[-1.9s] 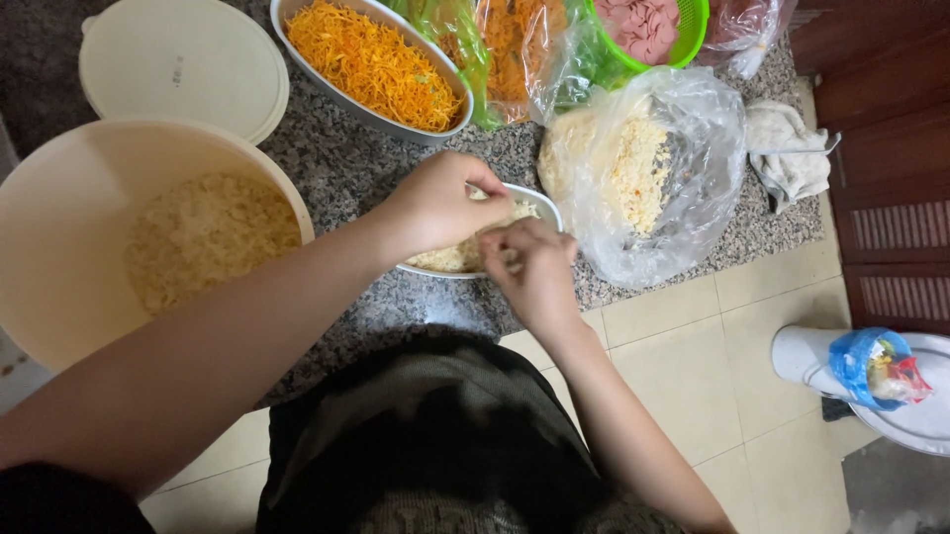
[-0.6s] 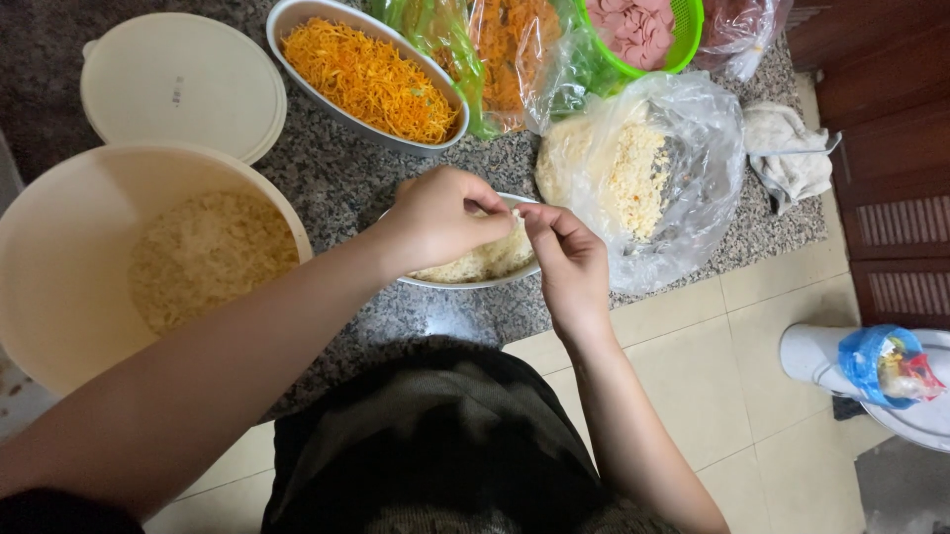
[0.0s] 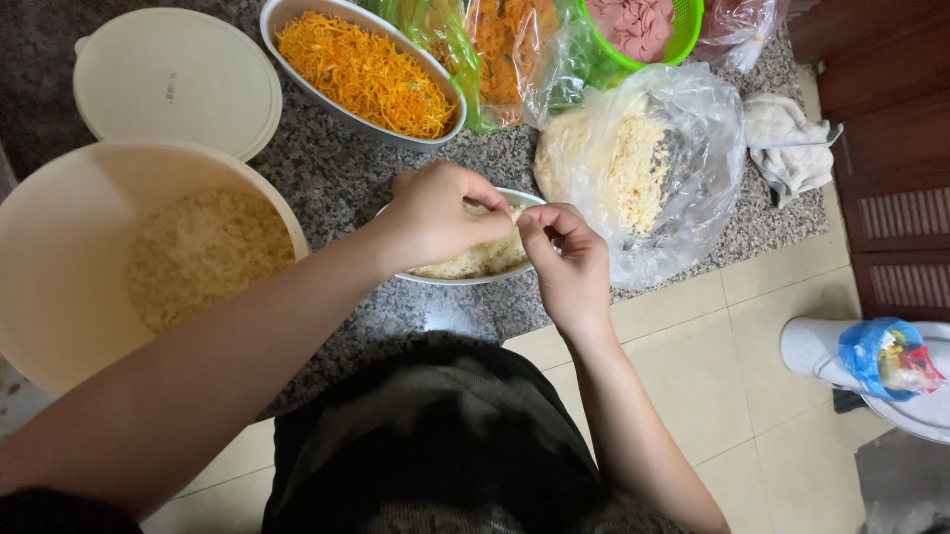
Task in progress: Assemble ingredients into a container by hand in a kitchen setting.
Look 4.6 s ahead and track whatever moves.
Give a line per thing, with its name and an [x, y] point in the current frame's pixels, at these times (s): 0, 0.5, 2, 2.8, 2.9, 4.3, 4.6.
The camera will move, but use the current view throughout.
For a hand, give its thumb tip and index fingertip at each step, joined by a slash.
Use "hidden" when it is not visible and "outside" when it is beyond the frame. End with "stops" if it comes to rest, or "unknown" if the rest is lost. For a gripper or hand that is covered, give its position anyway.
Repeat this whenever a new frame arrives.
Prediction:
right hand: [524, 218]/[519, 221] [522, 224]/[518, 227] [521, 226]/[517, 229] [532, 227]/[527, 229] [530, 227]/[524, 228] [544, 221]/[539, 218] [520, 225]/[521, 223]

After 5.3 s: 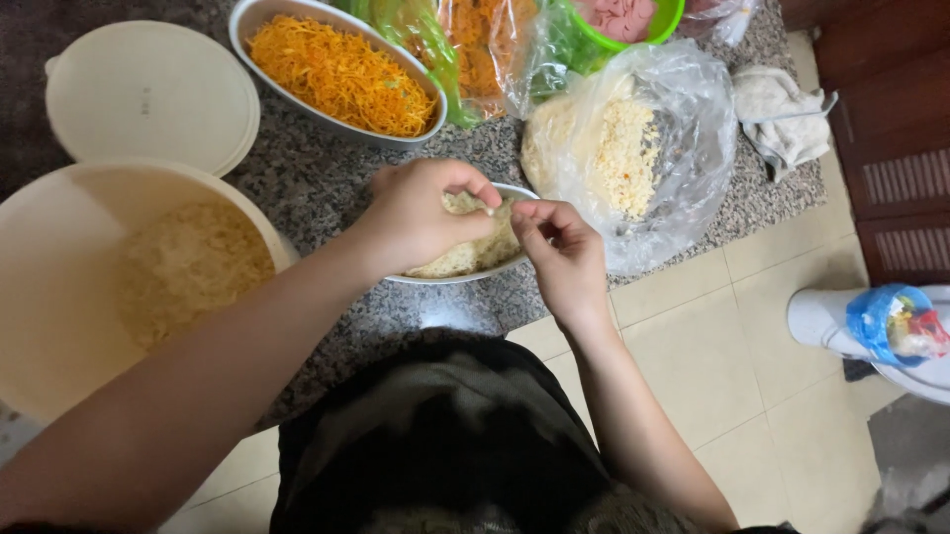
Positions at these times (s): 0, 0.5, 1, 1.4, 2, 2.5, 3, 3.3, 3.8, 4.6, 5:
clump of pale shredded food: [484, 209] hidden hidden hidden hidden hidden hidden hidden [630, 167] [649, 159] [474, 193]
left hand: [506, 221]/[501, 198] [512, 214]/[505, 193] [503, 205]/[510, 172] [506, 201]/[510, 198] [495, 192]/[502, 195] [502, 191]/[507, 183] [500, 211]/[504, 191] [504, 212]/[510, 196] [505, 215]/[507, 196] [493, 183]/[491, 182] [472, 148]/[506, 172]
right hand: [515, 218]/[514, 210] [540, 202]/[526, 224] [681, 187]/[681, 181] [654, 110]/[654, 109] [662, 102]/[660, 110] [689, 127]/[685, 137] [666, 155]/[671, 162] [649, 184]/[659, 161] [605, 176]/[632, 157] [643, 151]/[643, 151] [488, 219]/[497, 166]

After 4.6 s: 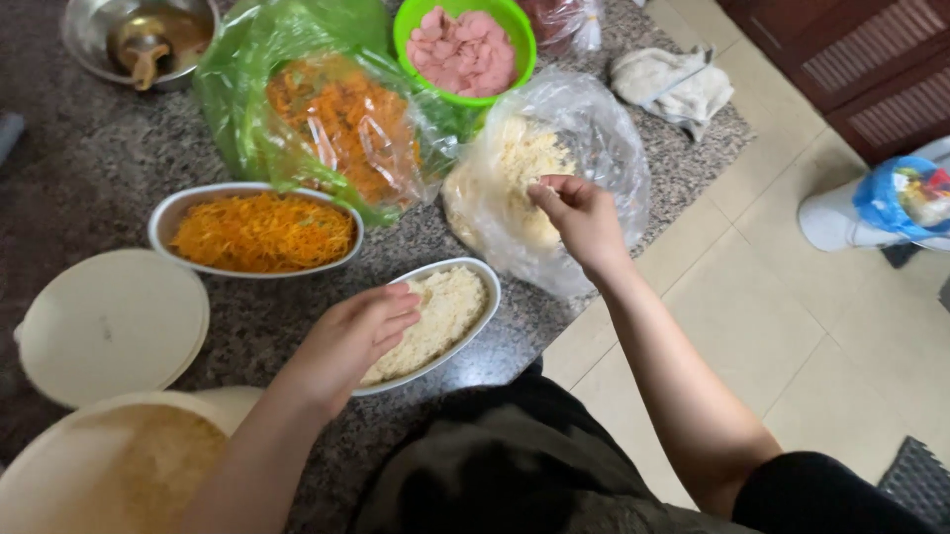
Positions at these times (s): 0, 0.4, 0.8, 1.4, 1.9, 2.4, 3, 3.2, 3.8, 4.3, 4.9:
clump of pale shredded food: [540, 191] [384, 316] [391, 325] [388, 314] [390, 317] [388, 316] [385, 317] [385, 316] [393, 320] stops
left hand: [397, 298]/[408, 288] [368, 278]/[413, 275] [395, 288]/[421, 282] [411, 317]/[414, 304] [410, 330]/[412, 300] [406, 330]/[409, 297] [414, 336]/[408, 296] [412, 336]/[406, 298] [410, 315]/[404, 314] [415, 329]/[408, 321] [413, 328]/[409, 321]
right hand: [529, 189]/[533, 186] [395, 339]/[381, 293] [410, 314]/[404, 296] [434, 296]/[434, 290] [429, 313]/[428, 305] [448, 292]/[444, 289] [420, 319]/[419, 312] [432, 314]/[425, 309] [431, 315]/[423, 314] [418, 325]/[416, 316] [450, 298]/[448, 293]

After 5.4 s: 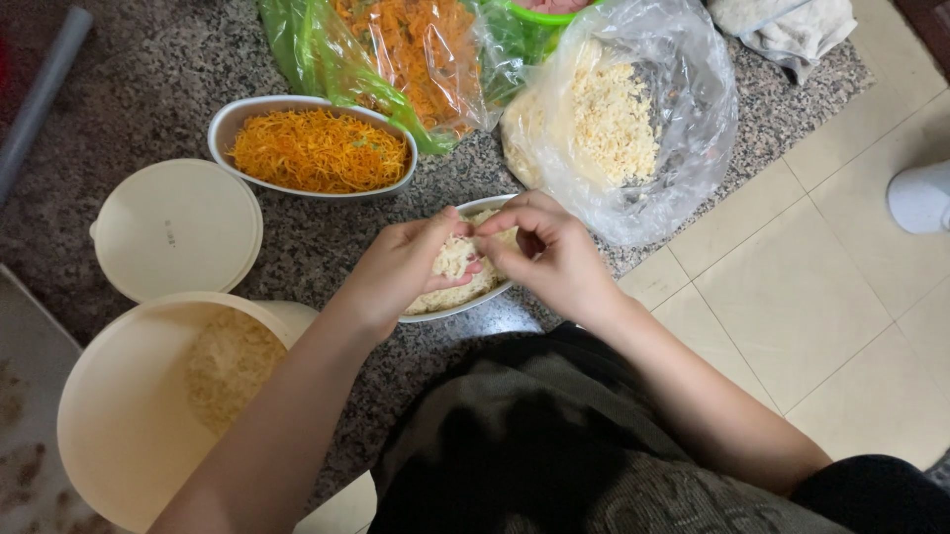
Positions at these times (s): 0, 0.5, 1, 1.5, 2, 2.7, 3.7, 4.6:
left hand: [457, 202]/[474, 227] [473, 252]/[476, 242] [445, 227]/[470, 230] [481, 242]/[482, 243] [477, 248]/[473, 245] [475, 250]/[473, 246] stops
right hand: [480, 246]/[479, 235] [492, 244]/[490, 238] [530, 219]/[527, 214] [494, 245]/[490, 237] [488, 256]/[488, 245] [510, 236]/[509, 230] [491, 249]/[490, 242] [487, 249]/[483, 244]

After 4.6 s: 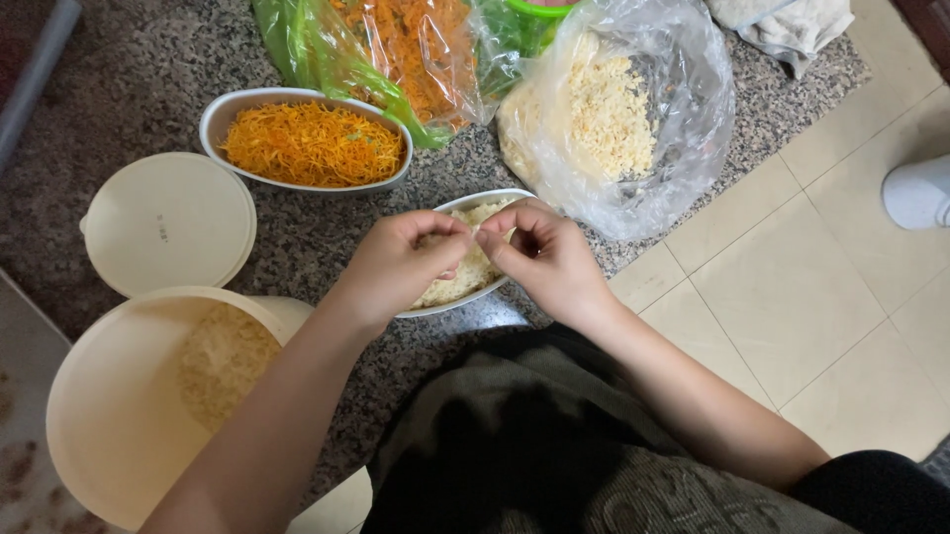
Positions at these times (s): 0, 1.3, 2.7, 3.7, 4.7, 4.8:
left hand: [468, 245]/[466, 236] [467, 240]/[465, 241] [470, 255]/[472, 217] [471, 234]/[474, 229] stops
right hand: [486, 244]/[482, 239] [514, 232]/[511, 227] [500, 245]/[499, 236] [512, 238]/[508, 225] [491, 235]/[484, 230] [496, 235]/[493, 226]

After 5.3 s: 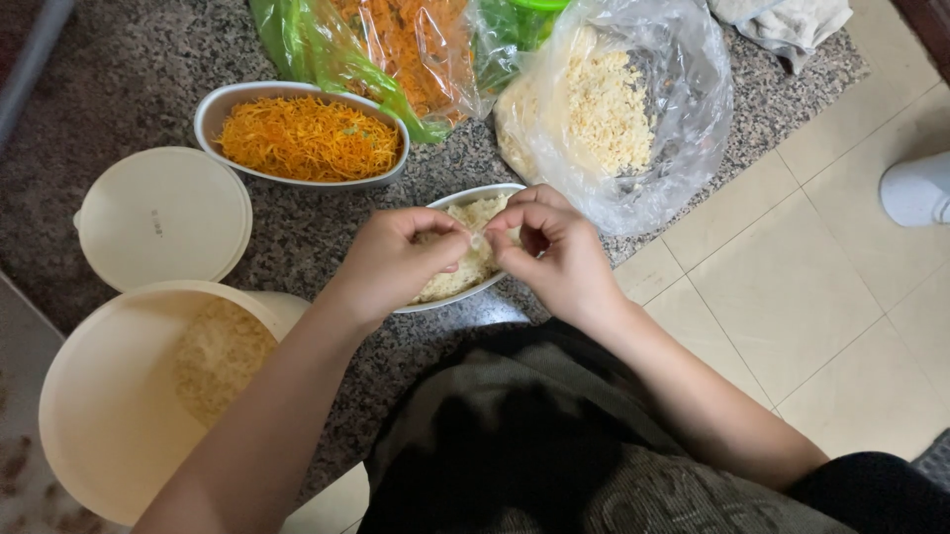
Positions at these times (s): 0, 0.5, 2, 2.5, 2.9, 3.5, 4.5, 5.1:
clump of pale shredded food: [466, 240] [446, 250] [460, 240] [466, 236] [466, 236] [466, 234] [460, 248] [461, 237]
left hand: [471, 245]/[468, 233] [456, 212]/[467, 216] [483, 245]/[480, 242] [479, 247]/[477, 239] [480, 247]/[477, 244] [478, 241]/[474, 235] [454, 232]/[471, 207] [456, 243]/[466, 221]
right hand: [490, 241]/[489, 234] [493, 230]/[487, 225] [492, 235]/[488, 235] [486, 244]/[488, 241] [487, 243]/[487, 241] [489, 240]/[486, 232] [485, 240]/[482, 225] [511, 224]/[508, 221]

